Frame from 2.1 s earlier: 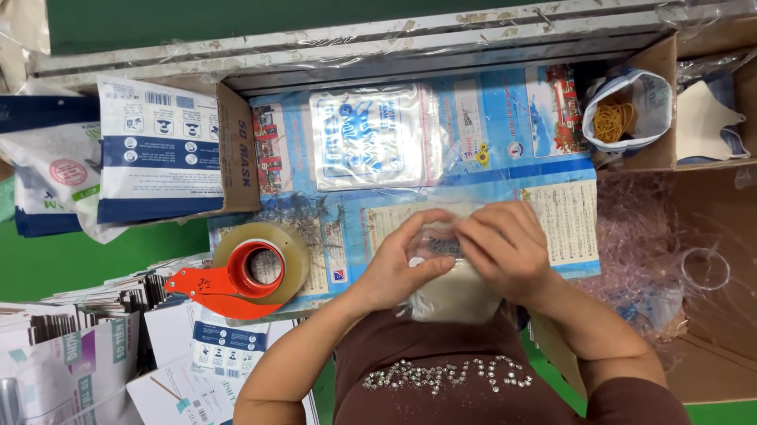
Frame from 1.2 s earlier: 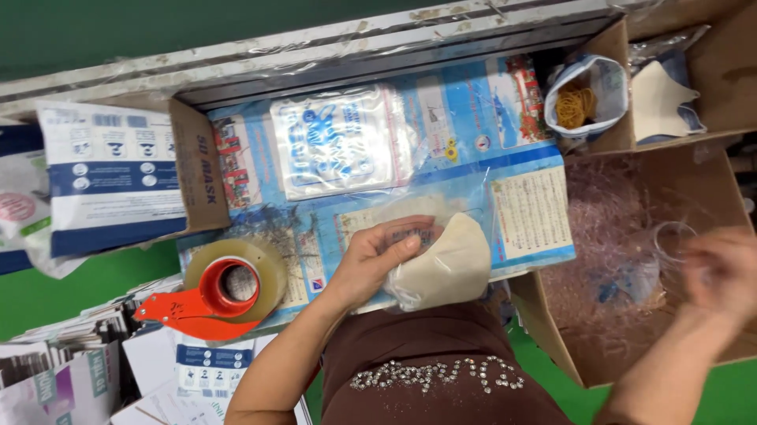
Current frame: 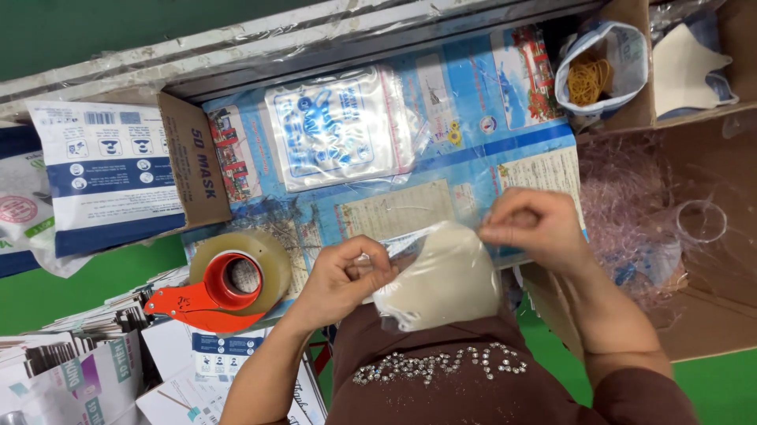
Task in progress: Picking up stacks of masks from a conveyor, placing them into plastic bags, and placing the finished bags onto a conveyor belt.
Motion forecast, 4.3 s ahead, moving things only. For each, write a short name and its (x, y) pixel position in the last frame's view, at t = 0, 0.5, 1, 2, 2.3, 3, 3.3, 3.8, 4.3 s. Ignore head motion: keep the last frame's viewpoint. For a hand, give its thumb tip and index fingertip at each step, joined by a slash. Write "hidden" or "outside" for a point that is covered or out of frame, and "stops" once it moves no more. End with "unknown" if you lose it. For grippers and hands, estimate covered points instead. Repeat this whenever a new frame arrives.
clear bag of cream masks: (440, 281) outside outside hidden hidden hidden hidden hidden hidden
stack of cream masks: hidden outside outside (433, 249) (425, 235) (452, 135) (422, 110) (425, 172) (432, 260)
clear plastic bag: hidden hidden hidden hidden hidden (336, 127) (340, 119) (391, 199) (434, 259)
left hand: (387, 272)/(383, 266) (218, 188)/(153, 157) (331, 226)/(327, 203) (386, 277)/(400, 211) (416, 256)/(416, 226) (368, 154)/(362, 141) (366, 122)/(362, 118) (396, 213)/(395, 199) (432, 269)/(429, 251)
right hand: (483, 236)/(485, 224) (349, 39)/outside outside (441, 259)/(446, 210) (427, 251)/(425, 204) (432, 157)/(426, 144) (413, 138)/(421, 112) (417, 197)/(417, 170) (422, 281)/(413, 267)

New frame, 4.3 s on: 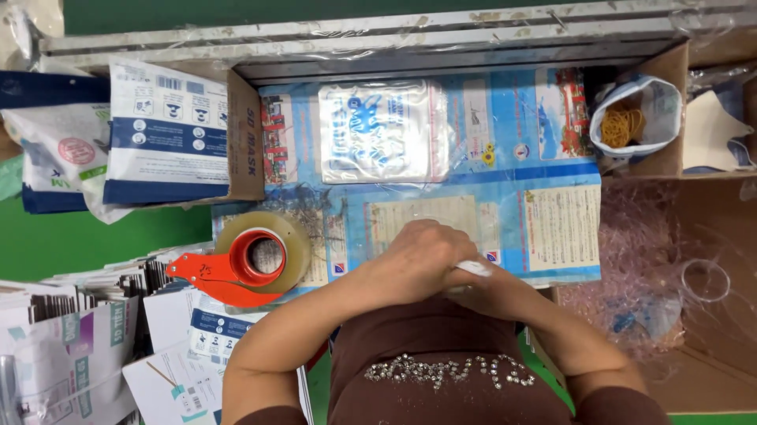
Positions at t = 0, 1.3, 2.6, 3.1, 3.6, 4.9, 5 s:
stack of cream masks: (471, 272) (473, 300) (475, 321) (315, 55) hidden hidden hidden
clear plastic bag: (471, 272) (471, 288) (467, 314) (301, 60) hidden hidden hidden
stack of cream masks: hidden hidden hidden outside outside (447, 248) (445, 257)
left hand: (475, 280)/(472, 262) (473, 265)/(470, 209) (410, 278)/(421, 279) (277, 122)/(260, 116) (346, 184)/(345, 163) (429, 278)/(434, 252) (430, 273)/(433, 249)
right hand: (449, 292)/(442, 277) (486, 226)/(488, 207) (524, 281)/(515, 272) (591, 38)/outside outside (453, 280)/(462, 228) (449, 285)/(457, 224)

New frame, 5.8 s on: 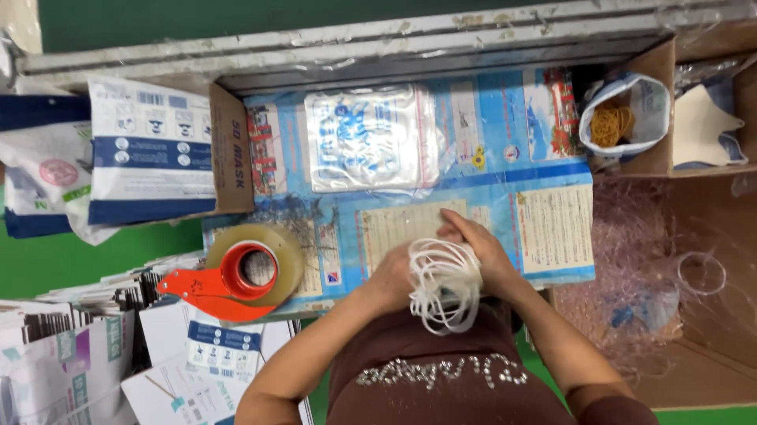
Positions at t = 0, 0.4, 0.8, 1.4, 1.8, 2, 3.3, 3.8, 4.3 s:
stack of cream masks: (445, 281) (480, 137) (451, 136) (464, 222) (450, 270) (442, 264) (464, 284) (486, 296) (474, 319)
clear plastic bag: (370, 138) (370, 138) (363, 143) (412, 228) (447, 270) (439, 269) (456, 265) (473, 276) (467, 314)
left hand: (443, 283)/(450, 263) (405, 166)/(401, 149) (385, 130)/(383, 127) (424, 246)/(418, 220) (465, 296)/(467, 253) (461, 290)/(456, 249) (442, 261)/(442, 213) (456, 256)/(469, 228) (414, 277)/(430, 280)
right hand: (441, 262)/(444, 216) (446, 170)/(450, 139) (438, 157)/(450, 130) (447, 241)/(454, 216) (434, 289)/(423, 260) (454, 284)/(439, 261) (747, 227)/(729, 226) (570, 264)/(566, 254) (513, 267)/(508, 266)

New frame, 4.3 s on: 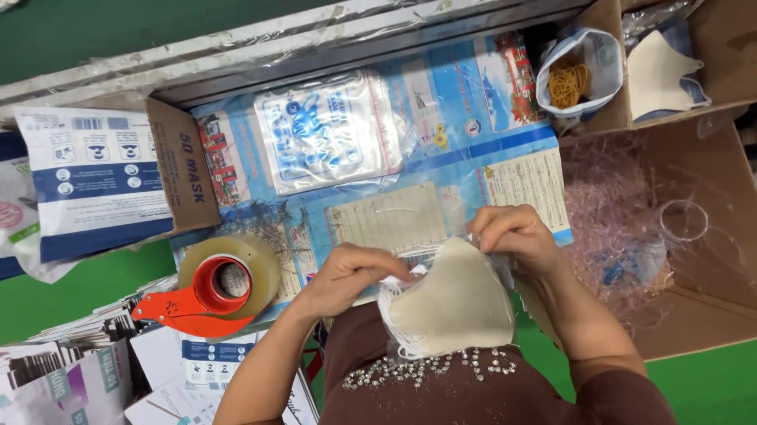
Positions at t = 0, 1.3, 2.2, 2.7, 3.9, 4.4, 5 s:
stack of cream masks: hidden outside (399, 189) (422, 246) (431, 270) (413, 97) (426, 188)
clear plastic bag: hidden hidden hidden hidden (329, 120) (324, 116) (382, 206)
left hand: (389, 269)/(405, 270) (362, 213)/(365, 205) (393, 207)/(378, 168) (310, 240)/(377, 196) (420, 249)/(434, 233) (353, 108)/(349, 101) (383, 221)/(374, 196)
right hand: (488, 246)/(482, 246) outside (410, 235)/(400, 168) (448, 246)/(437, 199) (420, 238)/(410, 195) (396, 124)/(403, 94) (416, 213)/(420, 193)

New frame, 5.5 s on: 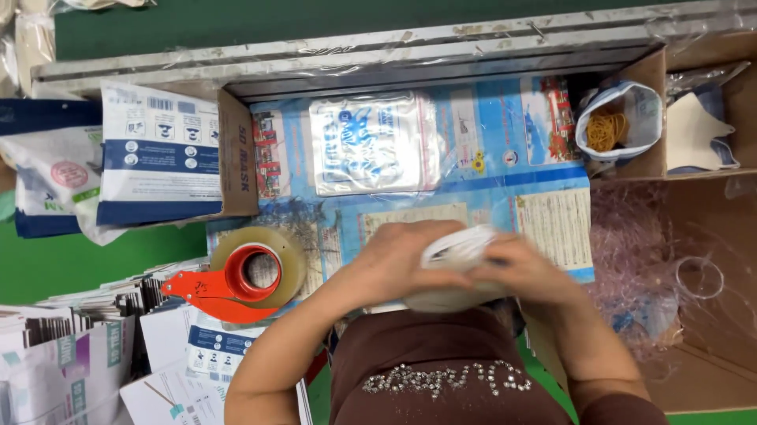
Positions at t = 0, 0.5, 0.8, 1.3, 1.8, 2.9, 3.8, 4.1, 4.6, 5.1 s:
stack of cream masks: (455, 269) (447, 253) (460, 285) (466, 294) (473, 275) (481, 289) hidden hidden hidden hidden
clear plastic bag: (452, 272) (447, 239) (455, 270) (463, 281) (469, 262) (473, 287) hidden hidden hidden hidden
left hand: (472, 292)/(470, 251) (447, 233)/(441, 226) (450, 249)/(445, 228) (453, 255)/(453, 199) (453, 244)/(468, 222) (428, 275)/(424, 268) (454, 204)/(460, 194) (473, 233)/(478, 227) (482, 231)/(486, 226) (485, 232)/(489, 227)
right hand: (465, 273)/(456, 255) (539, 213)/(550, 210) (473, 228)/(476, 214) (480, 206)/(482, 193) (657, 280)/(659, 283) (527, 261)/(526, 249) (498, 185)/(497, 170) (498, 46)/(513, 14) (491, 26)/outside (494, 27)/outside

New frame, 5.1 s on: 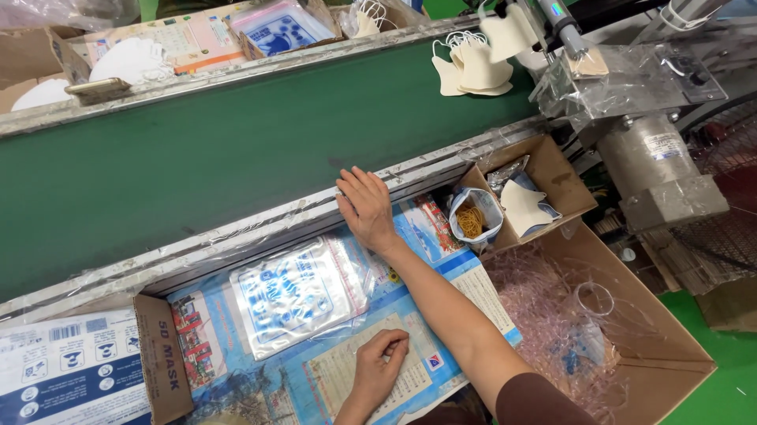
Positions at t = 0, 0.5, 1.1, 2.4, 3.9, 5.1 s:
stack of cream masks: (473, 71) (473, 71) (406, 80) (343, 350) (332, 249) (369, 364)
clear plastic bag: hidden hidden hidden (272, 287) (265, 286) (377, 378)
left hand: (405, 343)/(407, 337) (402, 343)/(403, 337) (403, 343)/(402, 338) (353, 405)/(343, 358) (296, 279)/(281, 268) (398, 386)/(381, 356)
right hand: (340, 197)/(340, 180) (335, 197)/(335, 181) (389, 108)/(401, 86) (372, 376)/(363, 327) (338, 275)/(338, 262) (380, 411)/(366, 393)

